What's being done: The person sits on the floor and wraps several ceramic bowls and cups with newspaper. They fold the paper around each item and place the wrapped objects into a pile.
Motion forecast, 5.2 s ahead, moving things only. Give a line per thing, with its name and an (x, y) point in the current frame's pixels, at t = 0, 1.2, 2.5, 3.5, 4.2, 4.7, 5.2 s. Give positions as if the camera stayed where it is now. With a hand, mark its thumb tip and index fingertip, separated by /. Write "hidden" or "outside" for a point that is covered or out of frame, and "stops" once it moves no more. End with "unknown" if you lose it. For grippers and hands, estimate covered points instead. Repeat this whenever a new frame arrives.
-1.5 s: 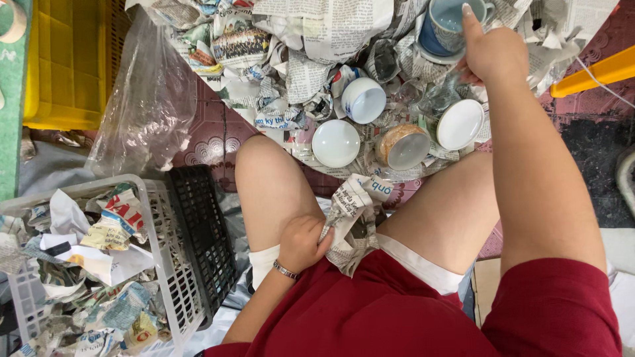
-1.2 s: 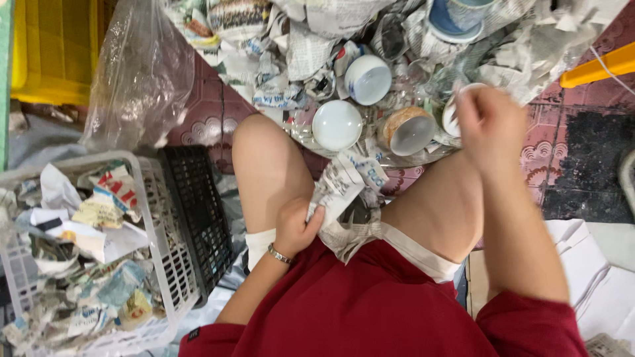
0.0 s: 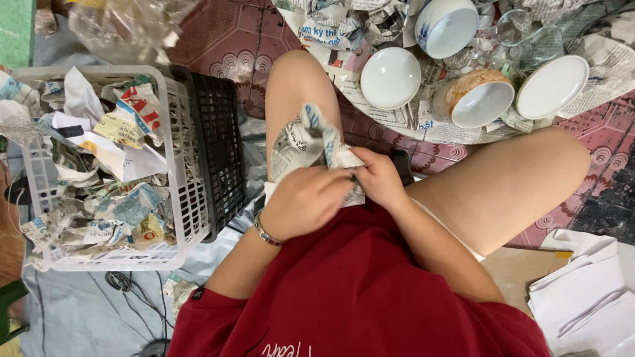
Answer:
newspaper sheet with blue headline: (313, 149) (308, 160) (313, 153) (319, 154) (324, 158) (325, 159) (323, 149)
left hand: (341, 194)/(348, 182) (306, 211)/(304, 171) (265, 200)/(267, 190) (275, 177)/(267, 187) (334, 175)/(321, 138) (332, 175)/(318, 137) (333, 170)/(309, 135)
right hand: (354, 163)/(347, 151) (365, 177)/(340, 156) (358, 173)/(354, 159) (362, 151)/(357, 147) (361, 155)/(360, 148) (364, 175)/(367, 178) (397, 141)/(382, 130)

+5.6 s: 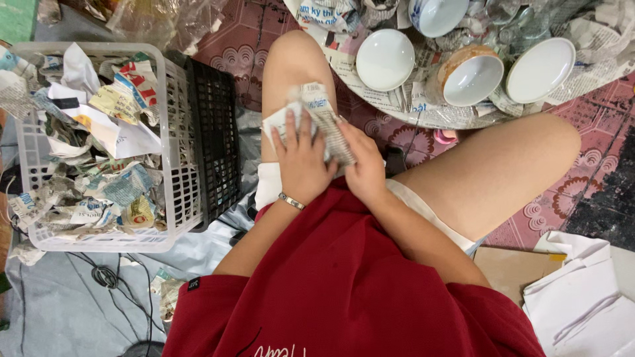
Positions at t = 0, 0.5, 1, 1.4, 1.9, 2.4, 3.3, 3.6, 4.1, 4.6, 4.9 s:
newspaper sheet with blue headline: (312, 124) (298, 137) (305, 136) (310, 145) (307, 153) (306, 151) (316, 138) (318, 137) (316, 152) (309, 144) (305, 142)
left hand: (337, 158)/(319, 122) (287, 161)/(275, 127) (320, 150)/(316, 115) (324, 172)/(319, 118) (306, 186)/(306, 152) (311, 188)/(304, 156) (259, 160)/(262, 173) (262, 162)/(263, 174) (282, 158)/(278, 135) (298, 173)/(295, 162) (288, 154)/(287, 152)
right hand: (344, 155)/(337, 126) (326, 174)/(300, 153) (314, 197)/(304, 179) (346, 152)/(332, 140) (342, 162)/(325, 152) (342, 164)/(327, 151) (352, 153)/(339, 141) (351, 151)/(341, 141) (349, 159)/(339, 151) (348, 159)/(334, 143) (334, 144)/(338, 145)

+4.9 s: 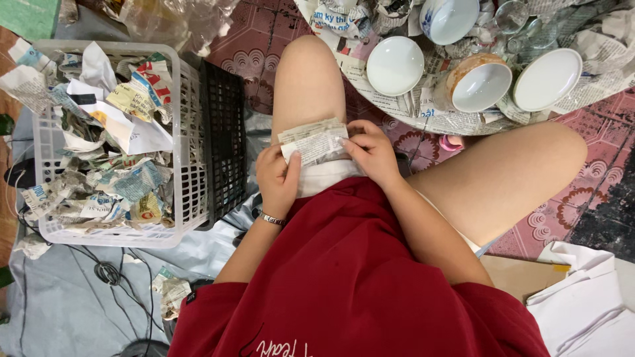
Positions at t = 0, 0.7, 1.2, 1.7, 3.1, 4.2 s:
newspaper sheet with blue headline: (315, 143) (327, 147) (333, 149) (378, 150) (457, 105) hidden
ribbed cream cup with orange wrapped bundle: (478, 83) (478, 83) (478, 83) (478, 83) (546, 125) (487, 103)
left hand: (298, 155)/(297, 152) (321, 157)/(328, 131) (332, 160)/(321, 114) (370, 156)/(370, 162) (438, 116)/(425, 115) (406, 107)/(408, 89)
right hand: (343, 146)/(347, 147) (342, 135)/(348, 134) (352, 138)/(350, 137) (446, 142)/(480, 121) (514, 131)/(548, 134) (449, 124)/(485, 109)

